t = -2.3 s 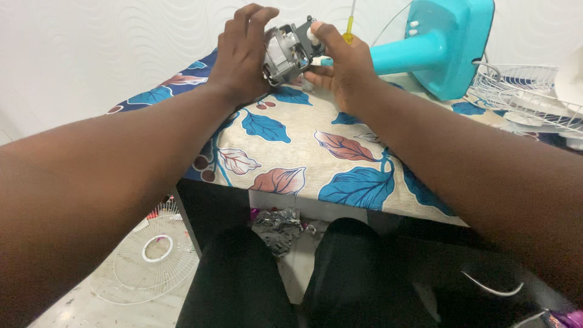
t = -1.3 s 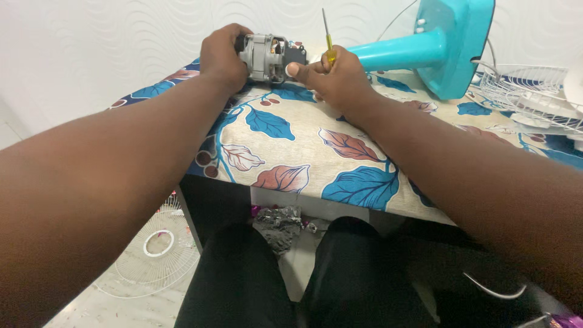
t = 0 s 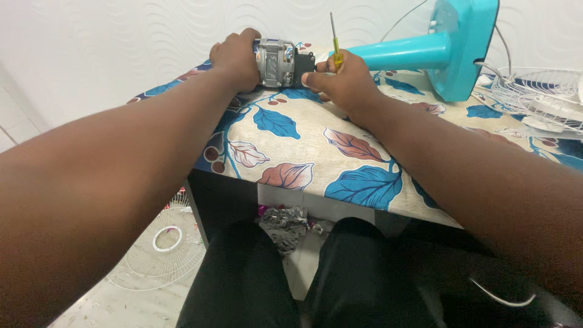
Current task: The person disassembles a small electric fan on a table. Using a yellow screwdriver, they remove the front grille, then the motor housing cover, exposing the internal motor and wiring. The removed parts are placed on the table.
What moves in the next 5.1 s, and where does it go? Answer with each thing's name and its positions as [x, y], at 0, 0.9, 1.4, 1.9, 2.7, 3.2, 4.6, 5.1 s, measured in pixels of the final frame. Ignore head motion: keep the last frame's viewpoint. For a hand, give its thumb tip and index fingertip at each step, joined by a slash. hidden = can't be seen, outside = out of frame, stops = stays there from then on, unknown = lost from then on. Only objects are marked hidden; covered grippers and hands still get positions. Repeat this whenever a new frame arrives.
yellow screwdriver: [336, 49] [335, 53] [332, 57] [317, 64] [327, 72] [321, 71] [318, 63] [317, 61]
left hand: [253, 77]/[257, 40] [233, 58]/[230, 65] [238, 56]/[232, 64] [263, 70]/[246, 41] [267, 84]/[255, 36] stops
right hand: [306, 81]/[324, 73] [306, 84]/[319, 78] [304, 77]/[323, 72] [321, 73]/[321, 80] [324, 61]/[316, 79] [322, 69]/[327, 82] [325, 58]/[334, 72] [321, 52]/[331, 59]

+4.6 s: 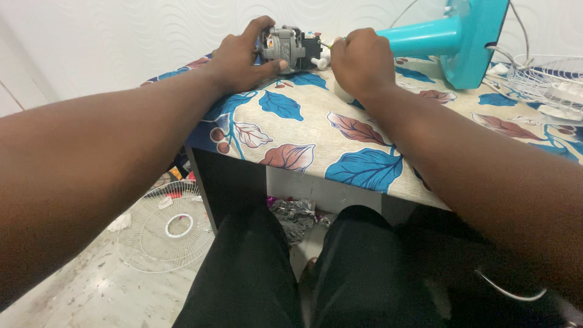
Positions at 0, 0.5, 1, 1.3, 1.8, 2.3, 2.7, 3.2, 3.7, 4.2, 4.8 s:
right hand: [337, 42]/[346, 57] [333, 36]/[343, 43] [338, 42]/[344, 36] [331, 47]/[341, 34] [330, 48]/[336, 29] [330, 45]/[336, 22] [332, 45]/[343, 21] [330, 47]/[340, 20] [335, 42]/[342, 19] [338, 43]/[349, 25] [333, 46]/[341, 20]

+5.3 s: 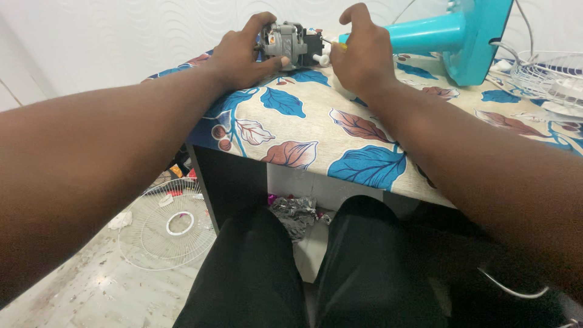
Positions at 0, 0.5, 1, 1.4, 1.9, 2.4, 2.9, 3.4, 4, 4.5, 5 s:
yellow screwdriver: [340, 46] [344, 46] [356, 75] [350, 70] [349, 56] [346, 37] [359, 30] [350, 39] stops
right hand: [334, 47]/[347, 21] [342, 54]/[350, 52] [343, 66]/[353, 67] [337, 57]/[336, 54] [339, 44]/[340, 41] [343, 39]/[334, 27] [350, 27]/[347, 28] [335, 42]/[337, 38] [334, 31]/[345, 32] [335, 43]/[336, 39] [339, 42]/[348, 37]

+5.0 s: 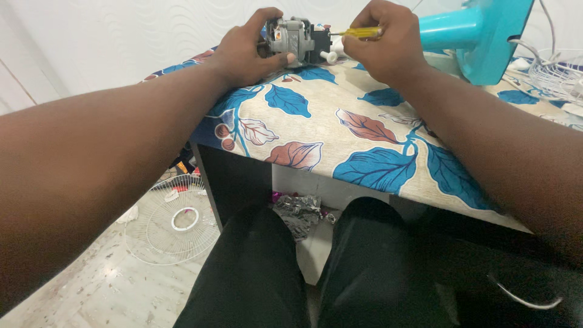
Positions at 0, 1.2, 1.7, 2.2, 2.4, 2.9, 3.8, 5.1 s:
yellow screwdriver: [357, 33] [356, 35] [352, 35] [359, 32] [357, 32] [359, 36] [366, 40] [355, 34]
right hand: [347, 39]/[356, 34] [344, 41]/[347, 34] [343, 42]/[348, 34] [341, 28]/[358, 31] [343, 35]/[358, 31] [341, 31]/[346, 26] [345, 25]/[365, 33] [342, 36]/[348, 35]

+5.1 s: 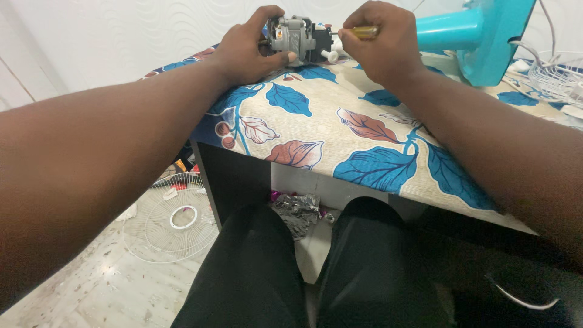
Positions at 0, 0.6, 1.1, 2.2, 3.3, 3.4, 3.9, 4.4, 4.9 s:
yellow screwdriver: [358, 33] [363, 34] [353, 40] [362, 32] [370, 30] [373, 26] [376, 30] [370, 26] [369, 24]
left hand: [290, 60]/[281, 13] [291, 60]/[283, 13] [291, 60]/[282, 13] [290, 60]/[282, 12] [283, 57]/[279, 9] [280, 54]/[278, 8] stops
right hand: [345, 34]/[350, 33] [345, 30]/[360, 38] [342, 45]/[337, 36] [345, 31]/[364, 36] [351, 31]/[355, 30] [356, 29]/[357, 27] [365, 28]/[363, 30] [364, 11]/[357, 24] [352, 16]/[342, 29]

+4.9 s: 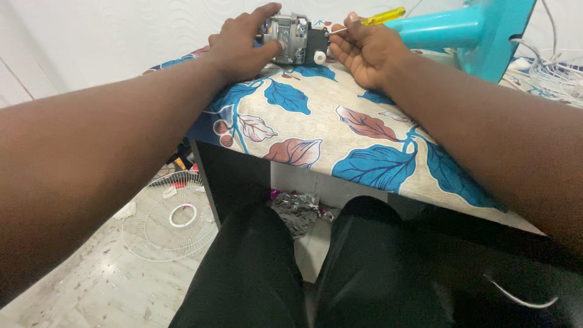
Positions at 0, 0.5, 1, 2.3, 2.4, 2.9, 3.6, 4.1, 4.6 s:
yellow screwdriver: [369, 22] [368, 23] [368, 25] [370, 16] [371, 11] [349, 31] [340, 40] [338, 41] [323, 41]
left hand: [276, 51]/[276, 6] [280, 49]/[275, 6] [283, 50]/[277, 7] [315, 38]/[304, 19] [313, 37]/[304, 18] [345, 57]/[333, 13] [340, 52]/[341, 31] [340, 52]/[344, 33] [346, 52]/[319, 24]
right hand: [352, 14]/[342, 26] [345, 21]/[339, 34] [345, 23]/[337, 38] [344, 18]/[345, 21] [343, 16]/[344, 19] [333, 40]/[338, 23] [325, 51]/[338, 23] [329, 47]/[330, 30] [329, 45]/[332, 25]

